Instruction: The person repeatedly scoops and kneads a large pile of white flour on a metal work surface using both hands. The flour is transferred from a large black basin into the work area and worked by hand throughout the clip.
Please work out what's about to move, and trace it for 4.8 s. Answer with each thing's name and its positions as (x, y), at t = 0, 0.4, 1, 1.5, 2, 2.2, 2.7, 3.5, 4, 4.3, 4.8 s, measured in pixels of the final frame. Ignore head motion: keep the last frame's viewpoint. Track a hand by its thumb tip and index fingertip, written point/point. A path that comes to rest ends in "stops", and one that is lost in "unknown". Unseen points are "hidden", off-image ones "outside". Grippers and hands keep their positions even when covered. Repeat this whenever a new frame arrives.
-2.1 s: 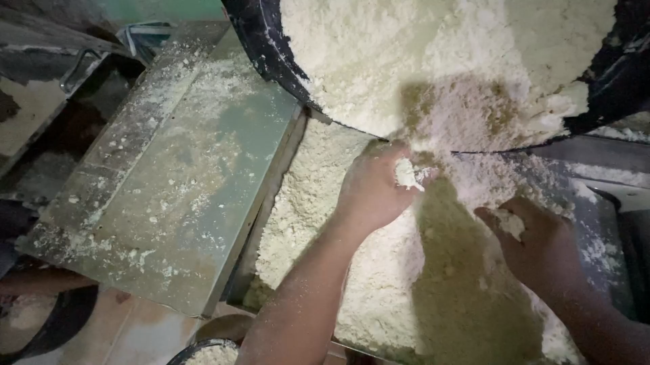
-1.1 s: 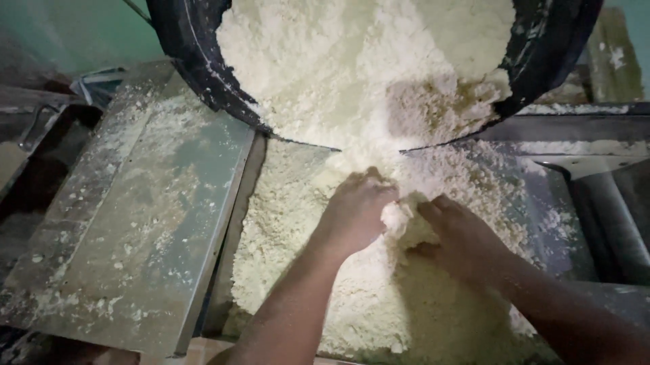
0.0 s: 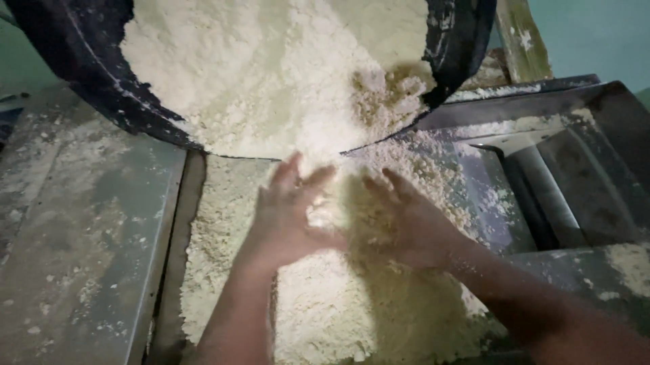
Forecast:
left hand: (359, 250)/(331, 173) (325, 224)/(328, 193) (288, 197)/(291, 175) (341, 241)/(342, 207) (307, 184)/(301, 183) (285, 178)/(289, 192) (327, 292)/(332, 198) (299, 198)/(291, 196) (285, 224)/(302, 177) (339, 252)/(344, 203) (321, 199)/(302, 182)
right hand: (369, 255)/(364, 174) (380, 242)/(369, 217) (372, 200)/(375, 209) (365, 252)/(356, 198) (376, 223)/(382, 194) (378, 196)/(385, 190) (355, 259)/(350, 188) (387, 220)/(387, 205) (380, 211)/(363, 181) (360, 256)/(353, 201) (373, 214)/(382, 194)

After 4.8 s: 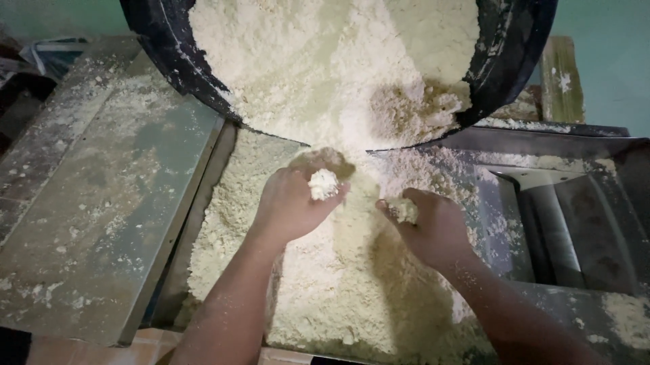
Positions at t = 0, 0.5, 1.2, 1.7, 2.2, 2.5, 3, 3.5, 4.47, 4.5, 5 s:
left hand: (346, 185)/(329, 167) (305, 192)/(325, 155) (342, 214)/(354, 179) (321, 181)/(325, 176) (353, 264)/(368, 195) (343, 218)/(357, 193) (336, 169)/(334, 170) (335, 275)/(361, 200) (338, 203)/(338, 170) (336, 203)/(337, 170) (315, 203)/(338, 165)
right hand: (386, 213)/(398, 197) (407, 224)/(379, 180) (395, 235)/(390, 204) (397, 215)/(388, 208) (363, 267)/(366, 196) (387, 247)/(380, 214) (384, 202)/(397, 204) (374, 279)/(374, 195) (390, 210)/(403, 211) (389, 209)/(403, 212) (411, 222)/(386, 190)

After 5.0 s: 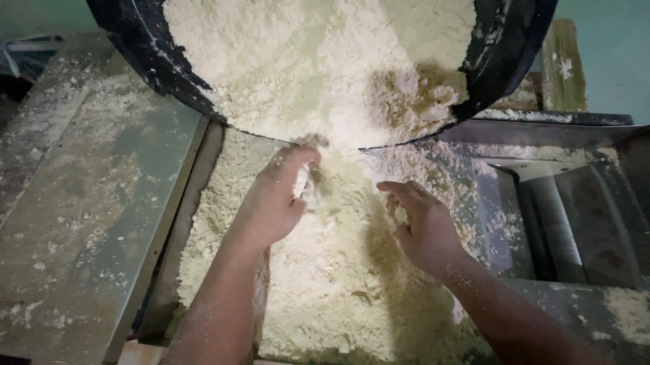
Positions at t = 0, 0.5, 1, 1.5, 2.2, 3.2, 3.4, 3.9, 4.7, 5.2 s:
left hand: (305, 208)/(328, 167) (341, 247)/(355, 199) (343, 204)/(332, 179) (318, 191)/(325, 177) (336, 238)/(350, 198) (314, 205)/(324, 169) (361, 250)/(353, 178) (345, 222)/(352, 189) (315, 192)/(324, 164) (352, 246)/(354, 183)
right hand: (407, 223)/(380, 190) (371, 258)/(370, 201) (382, 228)/(390, 205) (397, 219)/(381, 197) (374, 249)/(372, 216) (394, 212)/(379, 181) (371, 243)/(370, 185) (374, 249)/(373, 213) (389, 203)/(390, 205) (372, 243)/(369, 189)

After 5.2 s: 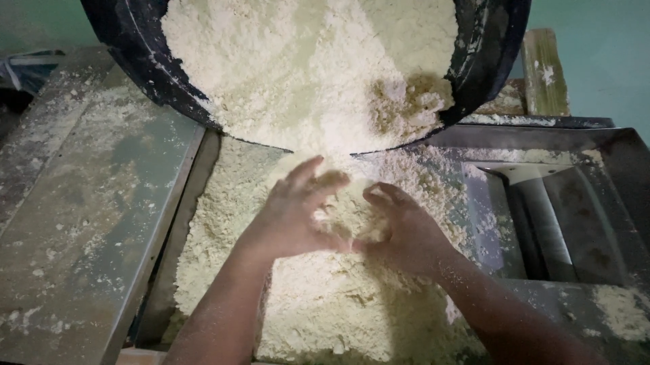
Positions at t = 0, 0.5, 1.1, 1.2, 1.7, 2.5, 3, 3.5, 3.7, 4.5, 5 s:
left hand: (343, 248)/(345, 186) (332, 231)/(347, 191) (322, 182)/(319, 187) (312, 201)/(322, 185) (342, 267)/(352, 193) (344, 205)/(334, 188) (311, 205)/(320, 175) (344, 281)/(358, 203) (335, 250)/(350, 215) (322, 188)/(322, 184) (350, 282)/(355, 203)
right hand: (364, 246)/(361, 193) (379, 244)/(372, 218) (378, 217)/(386, 216) (371, 210)/(385, 220) (356, 263)/(355, 194) (366, 223)/(385, 204) (385, 209)/(370, 188) (350, 279)/(354, 205) (361, 260)/(364, 216) (378, 201)/(384, 214) (357, 279)/(353, 201)

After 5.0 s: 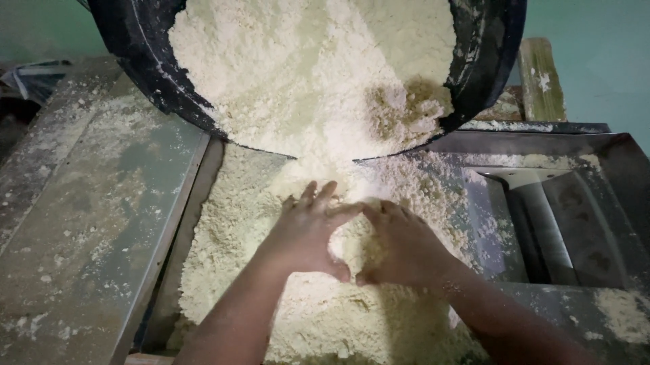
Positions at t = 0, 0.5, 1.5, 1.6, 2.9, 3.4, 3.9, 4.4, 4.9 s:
left hand: (354, 286)/(357, 208) (346, 225)/(345, 185) (351, 281)/(359, 208) (345, 266)/(355, 214) (332, 297)/(358, 205) (334, 264)/(357, 210) (342, 211)/(326, 196) (319, 198)/(312, 171) (328, 211)/(283, 174)
right hand: (360, 284)/(356, 206) (386, 245)/(380, 219) (356, 276)/(356, 202) (361, 271)/(360, 217) (370, 314)/(361, 210) (372, 275)/(363, 222) (378, 224)/(385, 217) (386, 226)/(373, 202) (362, 234)/(377, 202)

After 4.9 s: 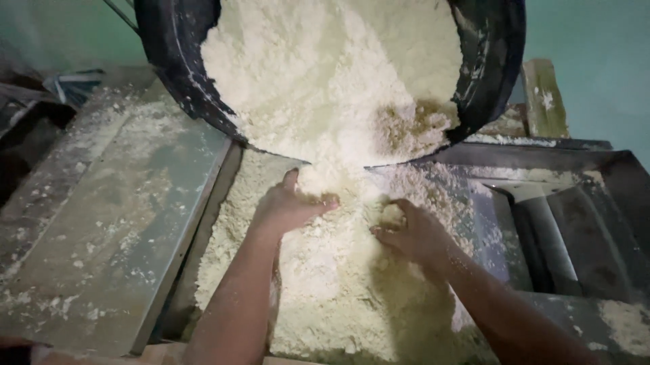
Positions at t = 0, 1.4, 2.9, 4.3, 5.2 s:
left hand: (340, 210)/(299, 176) (338, 198)/(338, 199) (349, 201)/(329, 176) (367, 234)/(359, 189) (335, 218)/(342, 181)
right hand: (371, 235)/(385, 206) (371, 226)/(387, 209) (384, 240)/(391, 214) (376, 230)/(383, 195) (379, 218)/(381, 206)

